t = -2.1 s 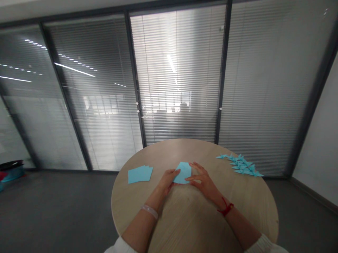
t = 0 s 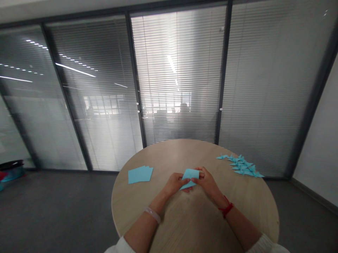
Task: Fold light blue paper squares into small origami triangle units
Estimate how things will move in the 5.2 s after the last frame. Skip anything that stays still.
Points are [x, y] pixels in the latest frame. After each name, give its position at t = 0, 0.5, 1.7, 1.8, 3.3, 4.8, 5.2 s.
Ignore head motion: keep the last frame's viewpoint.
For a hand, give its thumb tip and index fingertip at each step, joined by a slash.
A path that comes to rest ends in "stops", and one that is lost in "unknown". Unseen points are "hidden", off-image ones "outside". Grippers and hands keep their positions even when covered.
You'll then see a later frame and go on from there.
light blue folded origami paper: [190, 178] [190, 179] [194, 172] [194, 172] [194, 171] [192, 175] [191, 174]
left hand: [192, 180]/[193, 183] [192, 180]/[193, 184] [184, 169]/[184, 169] [183, 169]/[184, 168] [186, 171]/[185, 171] [193, 183]/[191, 187] [194, 184]/[193, 189]
right hand: [192, 179]/[196, 171] [191, 179]/[194, 177] [196, 172]/[197, 170] [196, 172]/[197, 170] [197, 171]/[198, 168] [195, 174]/[194, 169] [195, 174]/[196, 165]

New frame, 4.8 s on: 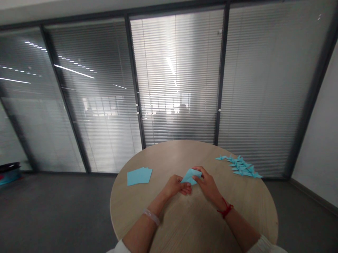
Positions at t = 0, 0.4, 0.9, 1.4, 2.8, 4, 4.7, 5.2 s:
light blue folded origami paper: [191, 176] [191, 176] [190, 173] [189, 172] [193, 168] [194, 167] [190, 170] [189, 171]
left hand: [192, 184]/[191, 189] [194, 186]/[192, 191] [192, 183]/[191, 187] [191, 182]/[191, 185] [191, 181]/[190, 186] [189, 179]/[188, 174] [191, 180]/[186, 167] [187, 176]/[184, 164]

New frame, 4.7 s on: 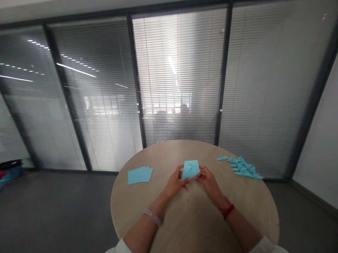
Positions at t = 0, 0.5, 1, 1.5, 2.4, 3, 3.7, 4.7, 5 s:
light blue folded origami paper: [191, 169] [190, 170] [189, 171] [191, 182] [195, 179] [193, 179] [191, 189] [188, 181] [187, 180]
left hand: [192, 180]/[187, 166] [187, 175]/[184, 163] [182, 167]/[182, 175] [188, 176]/[185, 183] [190, 183]/[189, 181] [184, 175]/[184, 176] [188, 186]/[190, 174] [184, 171]/[186, 172] [182, 169]/[183, 174]
right hand: [193, 177]/[197, 168] [192, 178]/[194, 170] [192, 180]/[192, 171] [192, 175]/[192, 170] [198, 170]/[197, 170] [197, 171]/[196, 171] [192, 180]/[191, 178] [193, 175]/[190, 170] [195, 174]/[190, 170]

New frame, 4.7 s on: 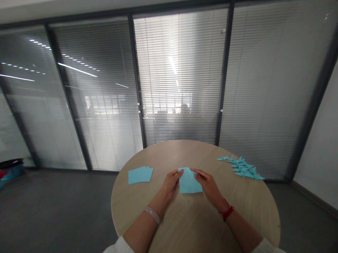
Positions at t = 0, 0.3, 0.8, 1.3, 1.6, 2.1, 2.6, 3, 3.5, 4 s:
light blue folded origami paper: [189, 181] [188, 181] [184, 182] [184, 182] [183, 183] [185, 185] [186, 187] stops
left hand: [185, 171]/[187, 173] [183, 170]/[184, 174] [180, 168]/[183, 171] [180, 166]/[183, 169] [184, 171]/[183, 171] [187, 174]/[186, 172] [188, 176]/[187, 172] [187, 174]/[187, 172] [186, 171]/[187, 174] [184, 171]/[186, 175]
right hand: [194, 176]/[191, 170] [196, 174]/[191, 171] [193, 179]/[187, 180] [193, 180]/[187, 181] [192, 182]/[185, 183] [189, 180]/[191, 186] [189, 182]/[192, 190] [188, 183]/[191, 190] [188, 184]/[193, 190] [188, 185]/[194, 191]

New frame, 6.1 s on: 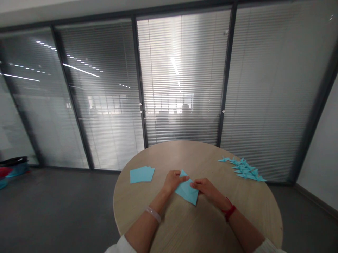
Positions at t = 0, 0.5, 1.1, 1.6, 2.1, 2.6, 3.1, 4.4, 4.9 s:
light blue folded origami paper: [186, 189] [187, 188] [189, 192] [190, 195] [191, 197] [188, 190] [187, 186] [192, 192] [186, 177]
left hand: [190, 177]/[183, 182] [189, 176]/[180, 181] [193, 182]/[185, 184] [193, 183]/[187, 186] [192, 177]/[184, 185] [186, 170]/[187, 179] [183, 167]/[187, 174] [193, 184]/[190, 190] [187, 174]/[189, 177]
right hand: [191, 185]/[195, 191] [191, 184]/[193, 188] [191, 184]/[194, 188] [191, 187]/[194, 189] [191, 185]/[197, 189] [192, 181]/[196, 187] [193, 180]/[195, 186] [196, 178]/[195, 183] [195, 182]/[189, 178]

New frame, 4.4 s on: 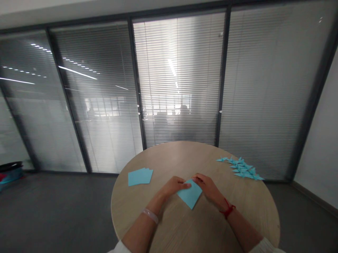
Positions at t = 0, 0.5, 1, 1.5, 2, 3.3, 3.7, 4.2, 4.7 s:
light blue folded origami paper: [190, 193] [183, 178] [185, 179] [187, 181] [188, 182] [192, 179] [195, 176] [196, 175] [197, 173]
left hand: [191, 185]/[188, 191] [185, 175]/[186, 178] [187, 178]/[189, 182] [190, 180]/[193, 183] [191, 181]/[192, 186] [195, 188]/[194, 187] [194, 187]/[193, 189] [193, 189]/[194, 189] [194, 188]/[193, 186]
right hand: [193, 179]/[192, 183] [192, 183]/[187, 179] [191, 182]/[191, 184] [191, 182]/[194, 183] [192, 182]/[196, 180] [194, 177]/[197, 167] [197, 173]/[201, 165] [199, 171]/[202, 166] [201, 171]/[203, 167]

